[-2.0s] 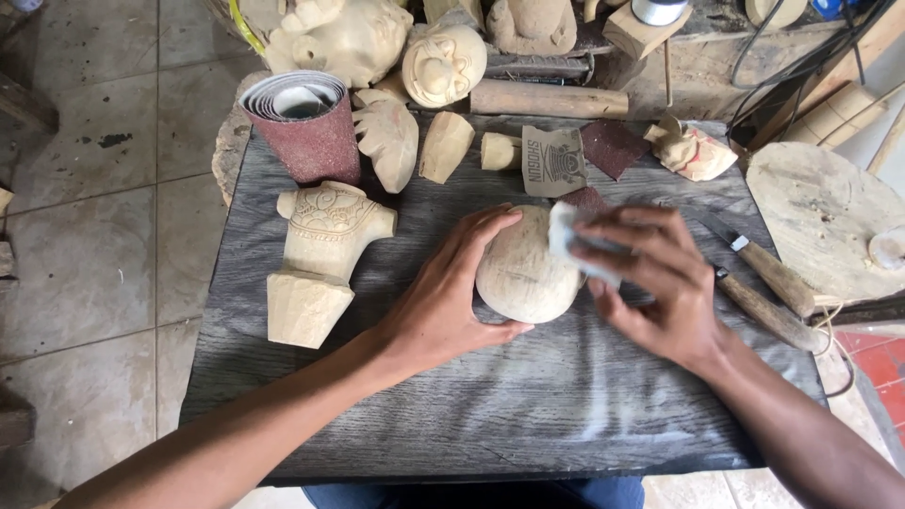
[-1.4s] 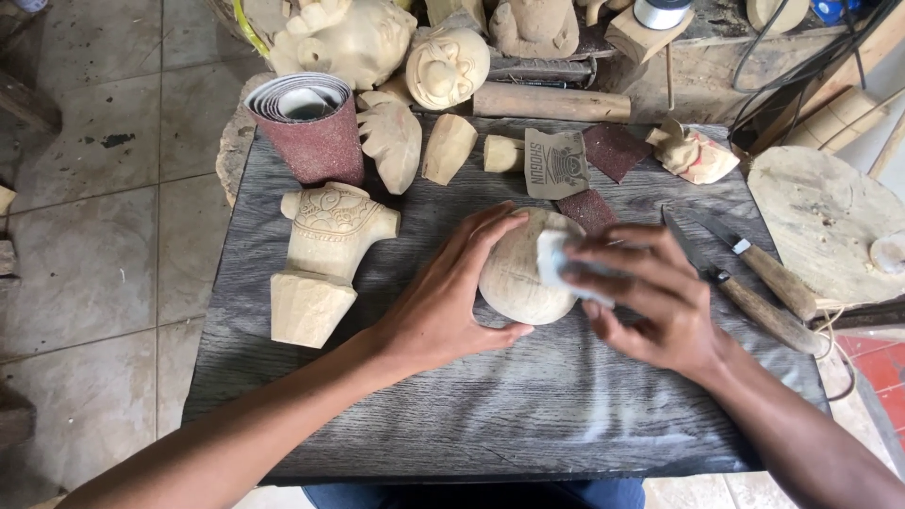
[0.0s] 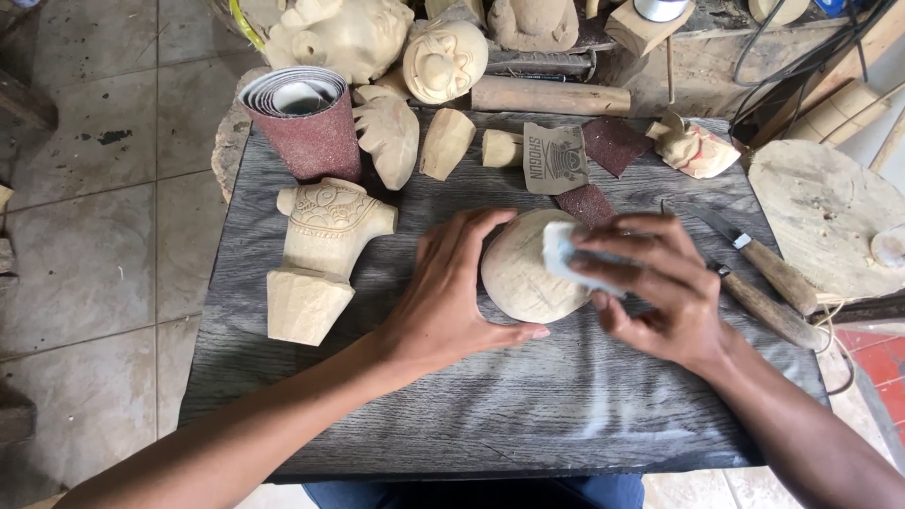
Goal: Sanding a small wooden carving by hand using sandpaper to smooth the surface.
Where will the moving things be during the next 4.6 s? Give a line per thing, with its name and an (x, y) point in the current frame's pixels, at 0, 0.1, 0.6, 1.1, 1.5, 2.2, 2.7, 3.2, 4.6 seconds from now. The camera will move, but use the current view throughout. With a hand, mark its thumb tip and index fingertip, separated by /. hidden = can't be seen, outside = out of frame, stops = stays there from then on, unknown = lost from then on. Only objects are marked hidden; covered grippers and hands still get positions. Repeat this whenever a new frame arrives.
white and blue sandpaper piece: (573, 256) (562, 273) (570, 267) (573, 257) (580, 249) (583, 272) (585, 266) (592, 272) (577, 258)
left hand: (539, 342)/(506, 214) (538, 342)/(505, 218) (531, 332)/(516, 215) (524, 337)/(515, 214) (527, 338)/(516, 215) (542, 333)/(527, 222) (532, 338)/(515, 216) (529, 333)/(524, 218) (529, 330)/(513, 211)
right hand: (591, 298)/(579, 270) (579, 316)/(568, 289) (582, 310)/(572, 285) (588, 300)/(578, 273) (591, 290)/(587, 267) (591, 313)/(583, 289) (581, 314)/(582, 282) (606, 311)/(592, 291) (590, 304)/(586, 275)

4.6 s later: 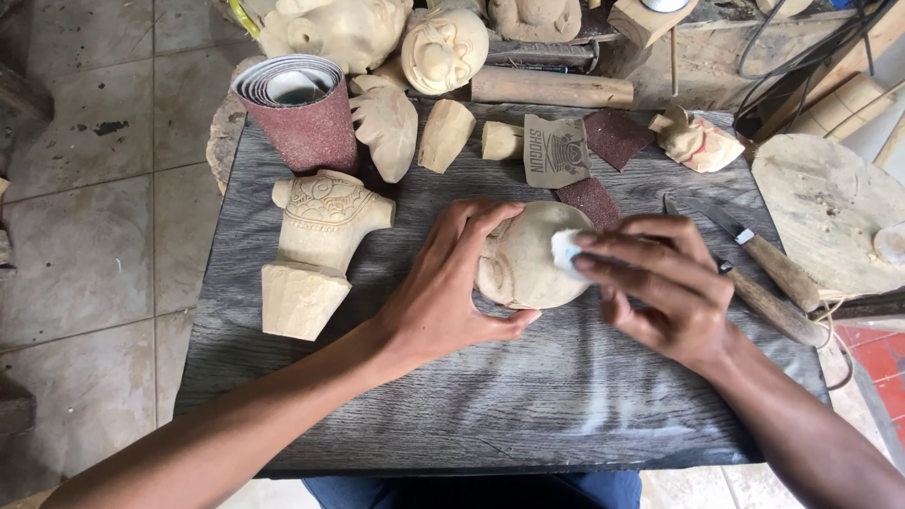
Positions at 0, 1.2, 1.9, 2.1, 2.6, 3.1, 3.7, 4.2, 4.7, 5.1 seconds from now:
white and blue sandpaper piece: (577, 253) (573, 234) (578, 223) (572, 236) (588, 206) (573, 255) (591, 216) (592, 225) (586, 239) (575, 252)
right hand: (590, 300)/(586, 271) (595, 261)/(583, 251) (616, 247)/(588, 234) (601, 262)/(581, 252) (612, 234)/(598, 220) (588, 304)/(574, 267) (610, 256)/(592, 230) (609, 258)/(596, 239) (595, 283)/(587, 255) (588, 310)/(576, 271)

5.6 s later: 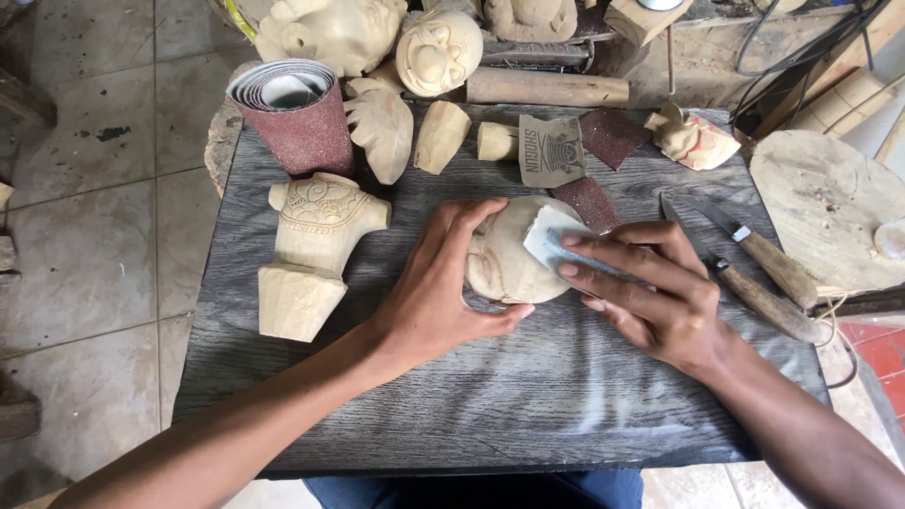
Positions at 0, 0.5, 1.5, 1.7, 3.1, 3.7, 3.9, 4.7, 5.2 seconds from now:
white and blue sandpaper piece: (559, 242) (558, 241) (561, 231) (571, 210) (565, 221) (556, 239) (569, 212) (562, 228) (569, 215)
right hand: (590, 310)/(569, 271) (583, 304)/(568, 270) (589, 294)/(572, 261) (593, 270)/(580, 239) (591, 279)/(580, 250) (585, 299)/(568, 273) (589, 264)/(580, 242) (591, 291)/(574, 260) (592, 271)/(581, 245)

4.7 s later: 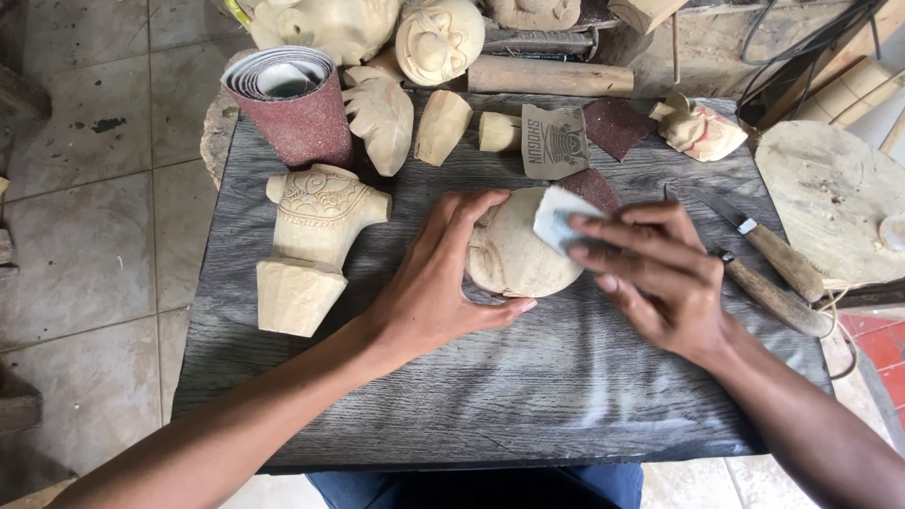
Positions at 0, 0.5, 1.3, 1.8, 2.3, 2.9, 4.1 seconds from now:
white and blue sandpaper piece: (566, 222) (573, 209) (561, 235) (561, 238) (557, 243) (557, 240) (570, 210)
right hand: (595, 287)/(578, 255) (596, 266)/(585, 239) (593, 297)/(574, 266) (595, 296)/(573, 266) (600, 301)/(568, 269) (592, 299)/(569, 269) (597, 269)/(583, 244)

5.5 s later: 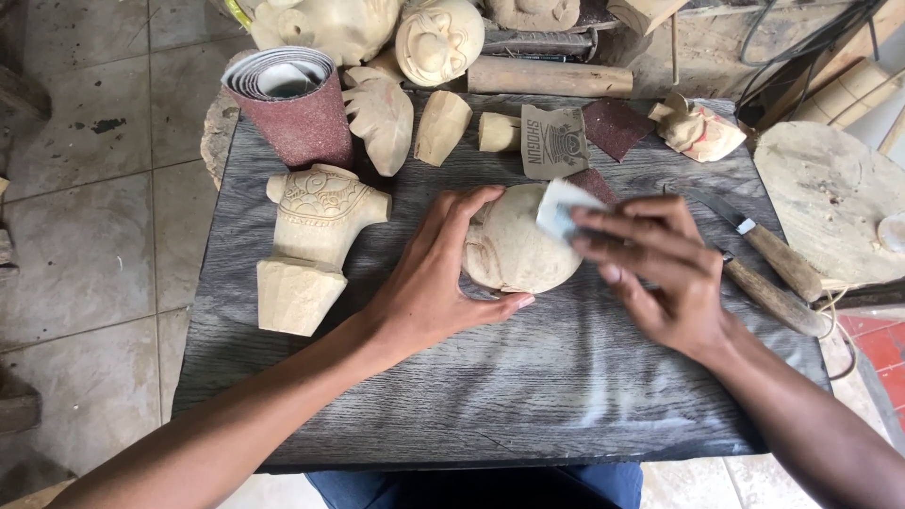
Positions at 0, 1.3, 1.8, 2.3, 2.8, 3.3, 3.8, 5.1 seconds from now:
rounded wooden head carving: (522, 240) (519, 238) (519, 240) (521, 239) (516, 237) (516, 229) (511, 217) (518, 240)
white and blue sandpaper piece: (568, 213) (556, 242) (557, 239) (559, 237) (556, 237) (559, 234) (565, 219) (572, 209)
left hand: (525, 305)/(495, 191) (526, 305)/(493, 190) (526, 304)/(494, 192) (526, 303)/(495, 192) (517, 301)/(487, 192) (518, 295)/(506, 205) (514, 271)/(496, 177) (522, 310)/(504, 180)
right hand: (595, 270)/(583, 246) (588, 296)/(572, 272) (591, 296)/(572, 270) (590, 294)/(573, 268) (591, 292)/(569, 267) (592, 294)/(573, 264) (594, 272)/(572, 246) (598, 262)/(578, 234)

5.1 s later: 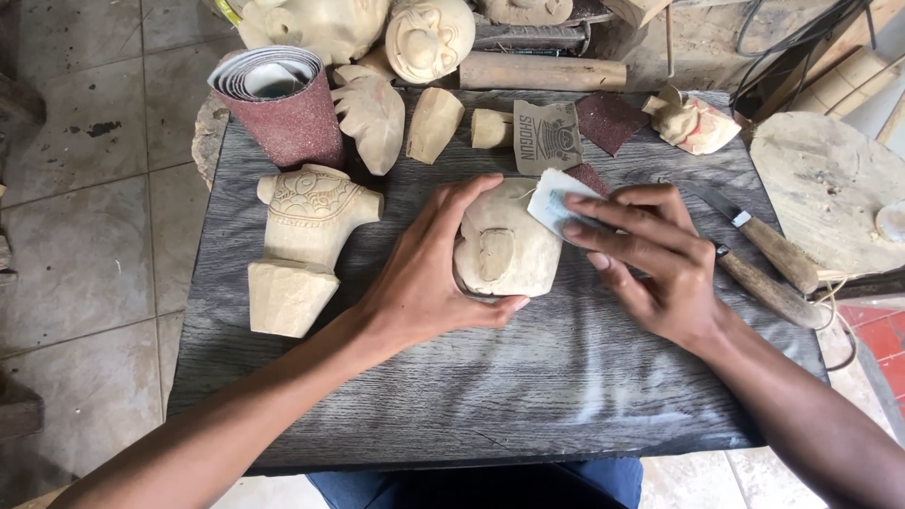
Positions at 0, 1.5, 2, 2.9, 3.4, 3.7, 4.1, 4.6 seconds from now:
white and blue sandpaper piece: (563, 205) (559, 205) (559, 204) (532, 246) (534, 240) (548, 210) (537, 235) (538, 243)
right hand: (589, 259)/(570, 231) (582, 261)/(566, 234) (583, 262)/(561, 230) (567, 295)/(548, 274) (575, 287)/(562, 257) (581, 263)/(569, 235) (575, 288)/(558, 262) (578, 293)/(559, 266)

